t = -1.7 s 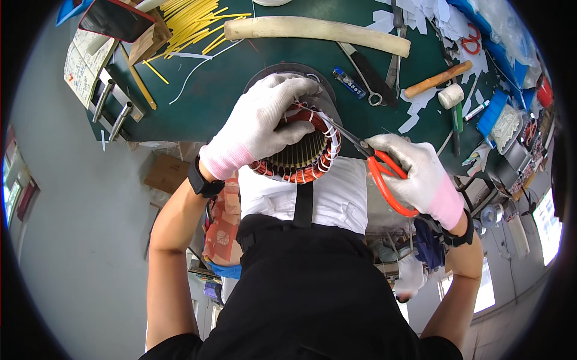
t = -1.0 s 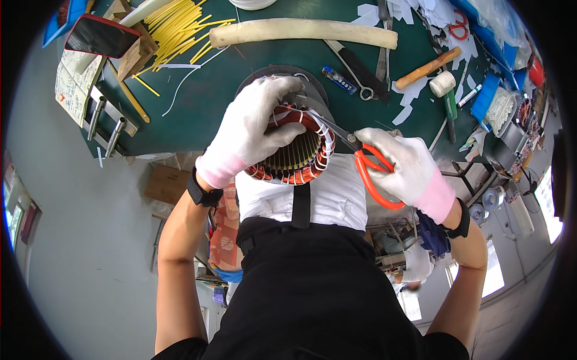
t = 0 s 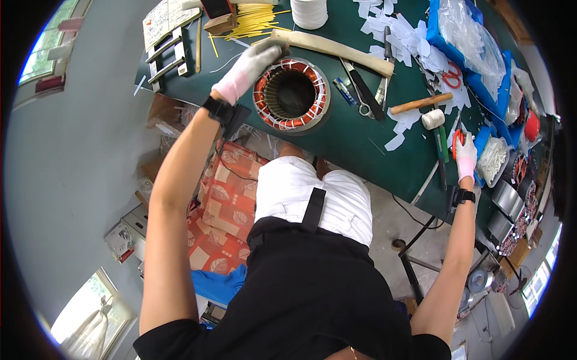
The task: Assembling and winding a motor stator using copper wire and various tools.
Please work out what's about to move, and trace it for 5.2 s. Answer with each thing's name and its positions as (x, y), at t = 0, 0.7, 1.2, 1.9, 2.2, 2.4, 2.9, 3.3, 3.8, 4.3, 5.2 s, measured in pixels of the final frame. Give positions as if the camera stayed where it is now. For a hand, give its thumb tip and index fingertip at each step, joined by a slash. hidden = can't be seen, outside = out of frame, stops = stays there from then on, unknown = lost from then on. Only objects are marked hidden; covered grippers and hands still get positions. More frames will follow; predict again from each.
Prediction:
copper-wound motor stator: (291, 94) (300, 101) (310, 86) (299, 89) (300, 95) (299, 97) (298, 98) (293, 97) (301, 94) (298, 95) (290, 100)
orange-handled scissors: (457, 138) (443, 130) stops
white-headed mallet with green handle: (435, 124) (435, 124) (435, 124) (435, 124) (435, 124) (435, 124) (435, 124) (420, 111) (429, 72) (294, 67) hidden
left hand: (283, 50)/(294, 51) (290, 77)/(308, 65) (295, 53)/(293, 39) (276, 75)/(269, 57) (278, 102)/(259, 83) (274, 108)/(258, 86) (275, 100)/(262, 75) (287, 116)/(278, 98) (295, 114)/(281, 92) (330, 127)/(277, 92) (318, 140)/(269, 95)
right hand: (456, 135)/(461, 131) (321, 64)/(318, 63) (332, 53)/(328, 52) (340, 82)/(336, 78) (407, 114)/(409, 108) (436, 133)/(450, 125) (438, 151)/(448, 141) (427, 138)/(436, 129) (439, 123)/(438, 118) (396, 66)/(393, 57) (388, 49)/(383, 55)

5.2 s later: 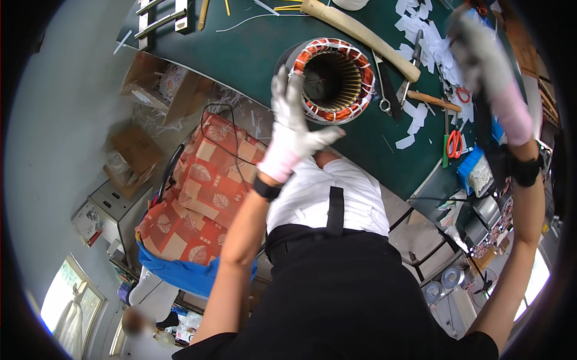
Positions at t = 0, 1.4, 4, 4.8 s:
left hand: (347, 131)/(310, 67) (341, 127)/(294, 74) (350, 125)/(300, 69) (326, 127)/(306, 62)
right hand: (460, 70)/(449, 71) (412, 94)/(408, 87) (419, 104)/(414, 100) (424, 88)/(422, 73)

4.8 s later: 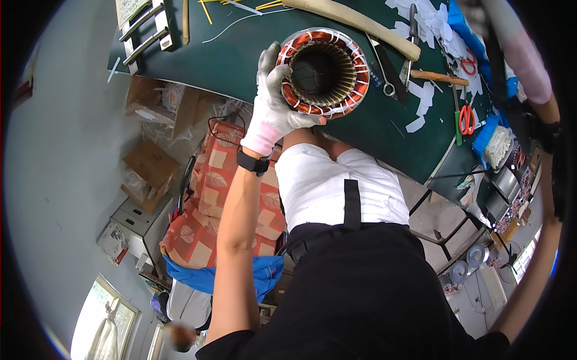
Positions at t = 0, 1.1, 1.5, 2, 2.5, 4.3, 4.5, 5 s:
copper-wound motor stator: (322, 73) (317, 79) (323, 75) (305, 76) (325, 69) (322, 78) (338, 74) (345, 76)
white-headed mallet with green handle: hidden (328, 48) (328, 51) (327, 57) (326, 64) hidden hidden (354, 83)
left hand: (325, 124)/(290, 63) (331, 125)/(292, 80) (320, 124)/(296, 69) (325, 122)/(284, 83) (327, 115)/(299, 71) (329, 129)/(297, 76) (339, 129)/(312, 68) (324, 119)/(325, 55)
right hand: (417, 69)/(412, 52) (398, 76)/(401, 76) (435, 34)/(435, 41) unknown

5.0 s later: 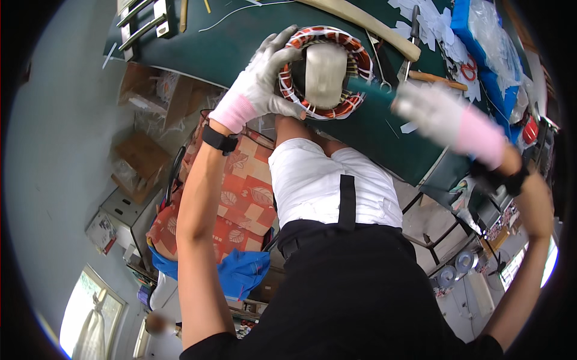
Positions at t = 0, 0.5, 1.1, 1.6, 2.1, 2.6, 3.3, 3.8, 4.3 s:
copper-wound motor stator: (325, 72) (306, 76) (312, 68) (306, 76) (313, 75) (314, 65) (317, 61) (319, 59) (313, 59)
white-headed mallet with green handle: (332, 77) (370, 65) (426, 79) (379, 76) (321, 78) (433, 74) (438, 73) stops
left hand: (304, 116)/(304, 52) (274, 80)/(285, 56) (289, 89)/(282, 61) (283, 95)/(278, 79) (279, 92)/(280, 76) (287, 101)/(295, 75) (323, 32)/(336, 24) (318, 28)/(332, 17) (293, 21)/outside
right hand: (399, 104)/(398, 105) (414, 113)/(417, 113) (439, 123)/(432, 130) outside (380, 129)/(374, 118) (433, 107)/(435, 109) (360, 28)/(357, 27) (360, 17)/(358, 16) (355, 16)/(350, 15)

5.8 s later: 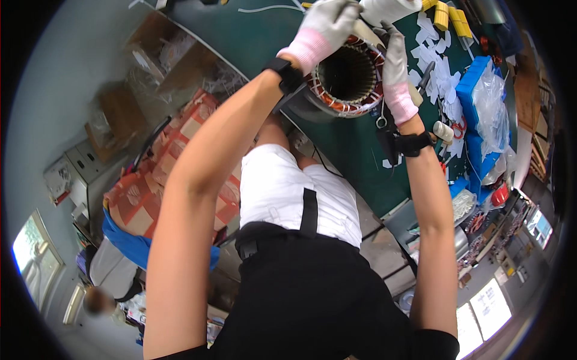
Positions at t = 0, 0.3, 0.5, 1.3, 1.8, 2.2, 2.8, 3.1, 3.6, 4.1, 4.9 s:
copper-wound motor stator: (346, 77) (341, 75) (345, 77) (341, 87) (319, 87) (331, 93) (335, 92) (337, 93) (349, 90) (353, 90) (340, 88)
large orange-handled scissors: (458, 127) (458, 127) (458, 127) (458, 127) (458, 127) (456, 123) (388, 128) (379, 123) (425, 121) stops
left hand: (357, 17)/(352, 3) (303, 53)/(305, 41) (312, 45)/(316, 35) (319, 71)/(334, 45) (288, 84)/(297, 47) (300, 91)/(307, 54) (304, 90)/(308, 54) (306, 93)/(312, 57) (327, 87)/(321, 55) (352, 55)/(379, 47) (314, 74)/(313, 52)
right hand: (396, 35)/(383, 20) (383, 47)/(377, 35) (385, 57)/(378, 48) (432, 113)/(430, 109) (441, 154)/(443, 149) (457, 131)/(456, 110) (375, 125)/(387, 108) (369, 118)/(378, 102) (417, 115)/(427, 109) (385, 59)/(388, 54) (361, 57)/(357, 47)

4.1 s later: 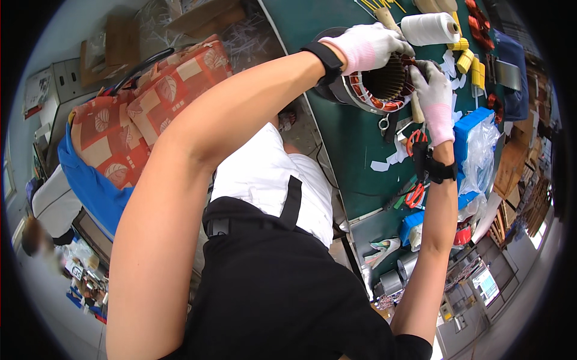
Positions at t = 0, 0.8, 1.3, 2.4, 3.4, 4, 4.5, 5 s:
copper-wound motor stator: (377, 79) (367, 72) (362, 69) stops
round tan shaping plug: outside outside outside outside (381, 61) (385, 73) (391, 73) (372, 65)
long cream-colored bar: (406, 58) (406, 58) (406, 58) (406, 58) (406, 58) (406, 58) (406, 58) (398, 72)
short red wire piece: hidden hidden (361, 115) hidden (352, 128) stops
left hand: (386, 51)/(411, 55) (349, 50)/(355, 33) (315, 41)/(317, 25) outside (355, 65)/(387, 33) (384, 69)/(389, 61) (387, 66)/(398, 65) (366, 82)/(382, 75)
right hand: (412, 68)/(414, 66) (392, 57)/(390, 49) (372, 143)/(373, 137) (378, 107)/(377, 101) (368, 154)/(363, 148) (400, 61)/(404, 49) (392, 67)/(393, 61) (390, 96)/(399, 84)

